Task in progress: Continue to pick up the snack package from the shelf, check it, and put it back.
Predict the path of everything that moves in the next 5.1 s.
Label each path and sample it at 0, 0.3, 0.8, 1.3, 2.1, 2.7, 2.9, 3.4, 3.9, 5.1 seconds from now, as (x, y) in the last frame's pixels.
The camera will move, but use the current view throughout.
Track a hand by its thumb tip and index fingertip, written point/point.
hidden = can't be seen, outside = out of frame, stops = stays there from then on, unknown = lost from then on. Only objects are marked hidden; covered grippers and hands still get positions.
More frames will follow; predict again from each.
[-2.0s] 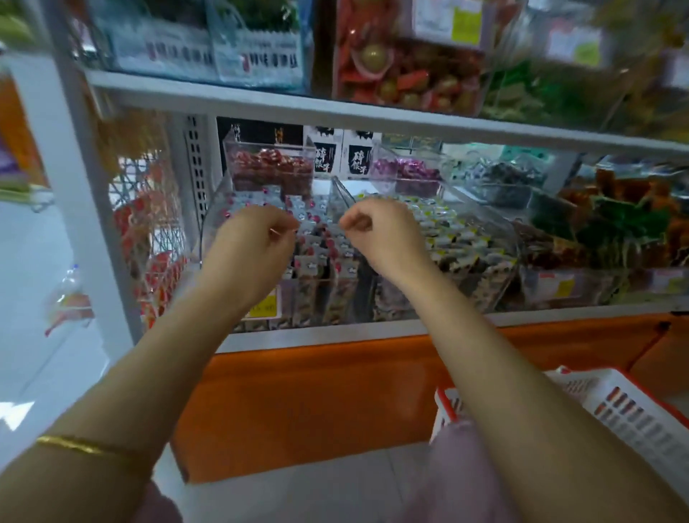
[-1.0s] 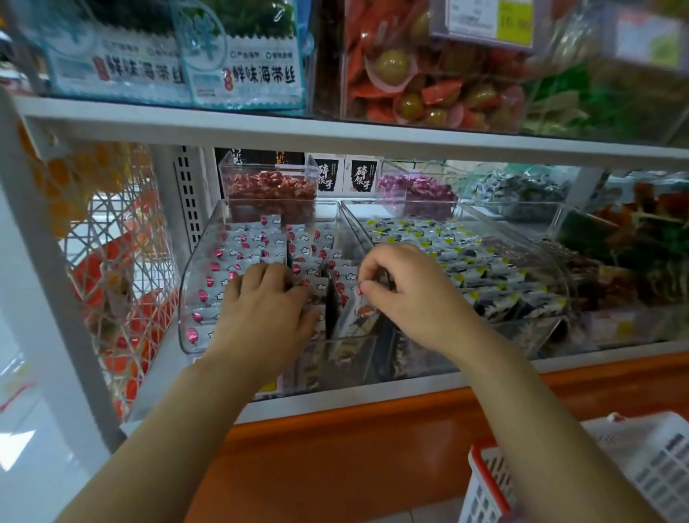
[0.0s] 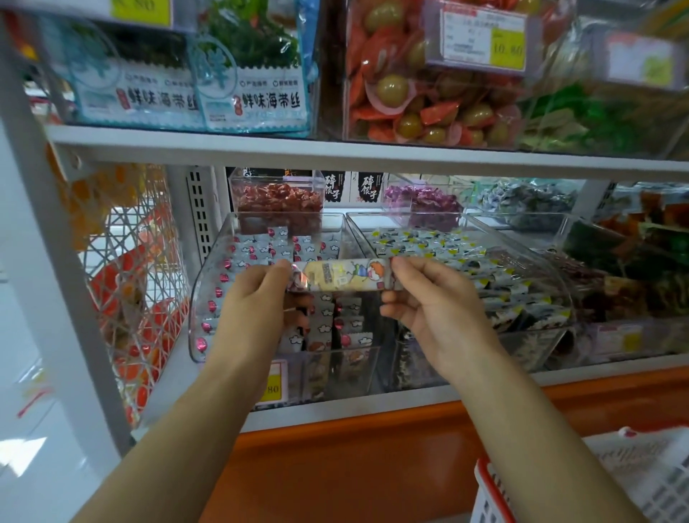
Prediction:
small cartoon-printed snack bar packet: (342, 275) (340, 268) (342, 280) (354, 284) (347, 279) (359, 300) (341, 301) (408, 269) (373, 302) (350, 358)
left hand: (284, 259)/(300, 277) (277, 258)/(290, 287) (291, 273)/(301, 274) (307, 279)/(317, 261) (299, 279)/(303, 287) (325, 286)/(327, 268) (308, 277)/(317, 291) (336, 325)/(367, 340) (327, 319)/(344, 290) (312, 278)/(316, 250)
right hand: (391, 262)/(381, 266) (390, 274)/(384, 255) (391, 262)/(382, 262) (388, 272)/(386, 270) (396, 267)/(390, 266) (377, 274)/(378, 288) (360, 271)/(358, 276) (444, 247)/(450, 268) (357, 286)/(373, 270) (432, 228)/(429, 237)

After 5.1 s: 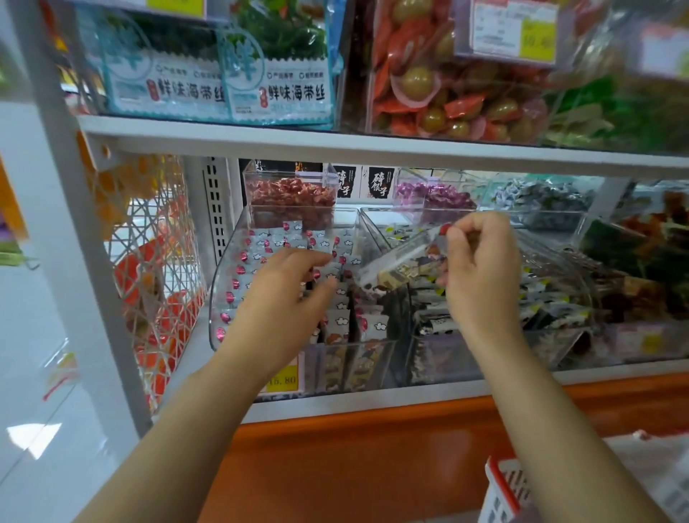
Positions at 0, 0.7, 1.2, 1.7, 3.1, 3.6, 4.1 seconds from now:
small cartoon-printed snack bar packet: (403, 259) (367, 264) (360, 254) (362, 272) (415, 255) (418, 270) (414, 277)
left hand: (331, 271)/(335, 243) (308, 252)/(319, 273) (310, 264)/(315, 255) (317, 258)/(330, 258) (339, 258)/(344, 257) (367, 299)/(371, 298) (373, 315)/(369, 291)
right hand: (453, 224)/(449, 232) (413, 253)/(407, 252) (406, 270)/(408, 250) (405, 248)/(393, 259) (431, 241)/(440, 229) (432, 243)/(434, 239) (424, 242)/(426, 241)

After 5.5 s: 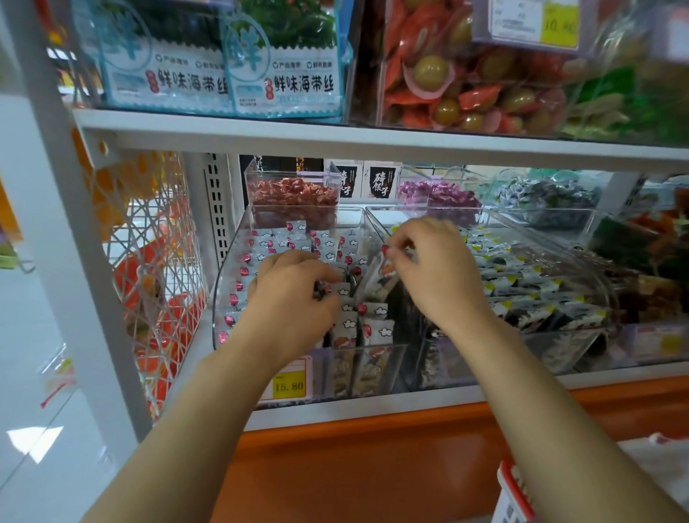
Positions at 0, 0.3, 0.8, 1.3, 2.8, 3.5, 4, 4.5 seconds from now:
small cartoon-printed snack bar packet: (378, 276) (405, 248) (376, 261) (363, 256) (366, 280) (418, 256) (398, 263) (377, 286)
left hand: (333, 282)/(340, 262) (331, 254)/(333, 233) (321, 253)/(324, 266) (308, 267)/(307, 257) (333, 253)/(327, 283) (378, 292)/(368, 297) (374, 308)/(357, 274) (372, 303)/(354, 267)
right hand: (388, 240)/(388, 244) (447, 218)/(444, 226) (430, 251)/(427, 258) (411, 277)/(411, 252) (396, 263)/(392, 258) (436, 231)/(439, 240) (393, 242)/(408, 215) (360, 287)/(364, 268)

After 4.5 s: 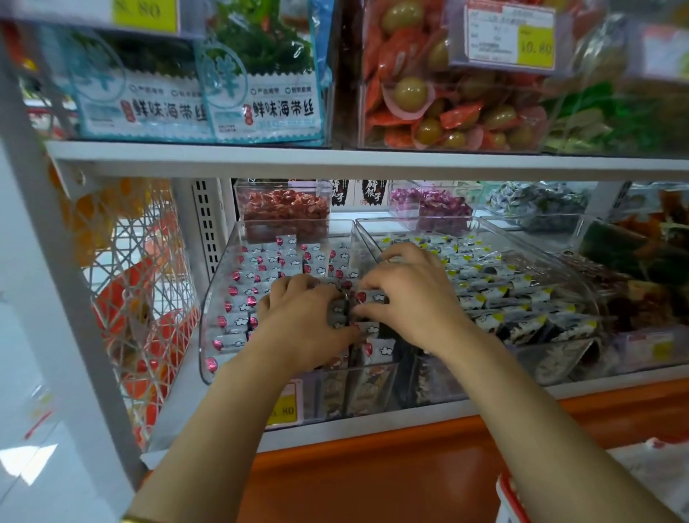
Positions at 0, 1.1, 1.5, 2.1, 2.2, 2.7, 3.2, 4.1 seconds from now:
small cartoon-printed snack bar packet: hidden (385, 259) (363, 285) (359, 269) (362, 267) (361, 279) (369, 280) (355, 297)
left hand: (362, 321)/(344, 283) (313, 279)/(309, 253) (317, 282)/(324, 285) (308, 279)/(309, 267) (310, 282)/(308, 261) (311, 297)/(310, 289) (329, 283)/(326, 264) (302, 268)/(307, 284)
right hand: (349, 304)/(353, 284) (419, 230)/(428, 239) (412, 274)/(407, 277) (408, 288)/(406, 262) (408, 286)/(409, 259) (407, 284)/(417, 256) (415, 269)/(413, 267) (396, 289)/(407, 310)

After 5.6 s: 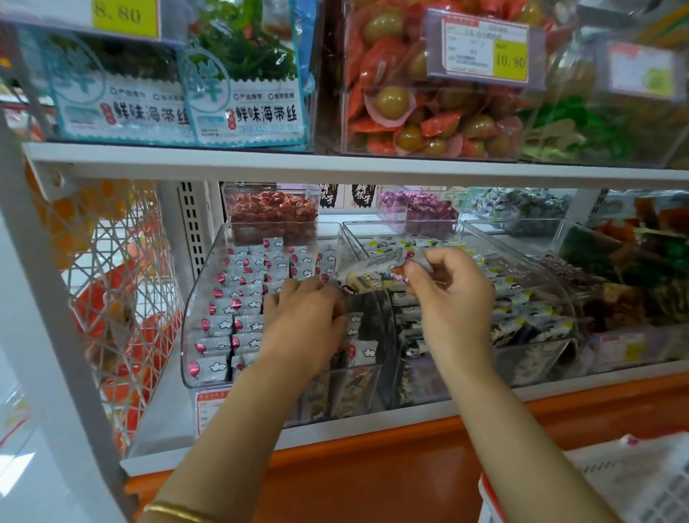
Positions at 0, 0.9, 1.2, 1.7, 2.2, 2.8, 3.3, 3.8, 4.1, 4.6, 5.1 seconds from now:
small cartoon-printed snack bar packet: (381, 273) (347, 302) (347, 302) (347, 302) hidden hidden hidden hidden hidden hidden hidden
small cartoon-printed snack bar packet: hidden hidden hidden (369, 250) (363, 278) (363, 271) (369, 277) (365, 298) (379, 310) (364, 323) (367, 319)
left hand: (343, 305)/(341, 301) (323, 302)/(325, 297) (314, 298)/(319, 292) (299, 273)/(301, 261) (309, 279)/(317, 287) (313, 280)/(310, 267) (320, 263)/(330, 277) (335, 287)/(343, 265) (354, 304)/(358, 284) (344, 294)/(335, 319) (341, 305)/(351, 292)
right hand: (407, 261)/(407, 264) (353, 288)/(341, 291) (344, 265)/(338, 268) (402, 217)/(401, 224) (403, 280)/(399, 274) (405, 283)/(404, 274) (419, 282)/(423, 264) (383, 280)/(380, 273) (394, 272)/(396, 306) (376, 285)/(374, 315) (383, 294)/(375, 310)

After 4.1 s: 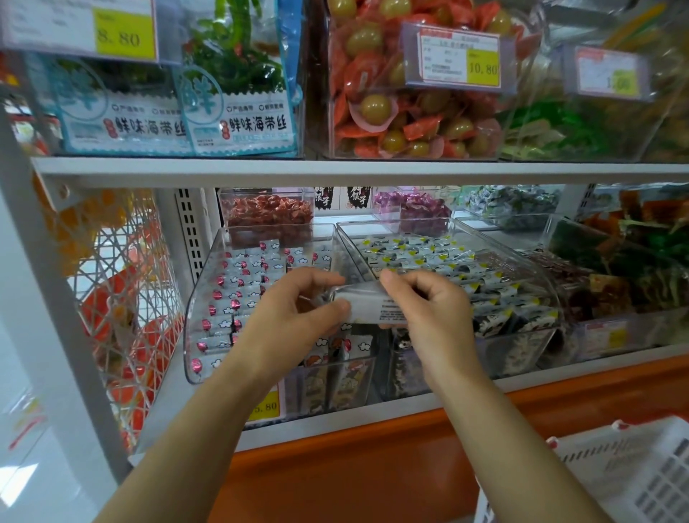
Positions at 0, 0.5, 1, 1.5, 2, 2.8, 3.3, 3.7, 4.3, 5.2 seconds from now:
small cartoon-printed snack bar packet: (368, 305) (354, 318) (357, 314) (344, 291) (367, 252) (329, 284) hidden hidden hidden hidden
small cartoon-printed snack bar packet: hidden hidden hidden hidden hidden hidden (319, 273) (352, 258) (353, 267) (350, 268)
left hand: (344, 300)/(347, 281) (334, 291)/(327, 315) (332, 302)/(341, 289) (318, 278)/(323, 279) (333, 295)/(328, 269) (315, 296)/(308, 277) (303, 298)/(302, 279) (290, 271)/(283, 246) (303, 251)/(314, 267) (305, 253)/(305, 265)
right hand: (381, 269)/(384, 301) (365, 282)/(364, 310) (372, 291)/(363, 306) (358, 294)/(356, 269) (368, 242)/(387, 234) (344, 273)/(334, 282) (330, 259)/(329, 264) (379, 230)/(390, 237) (402, 259)/(384, 263) (404, 256)/(390, 259)

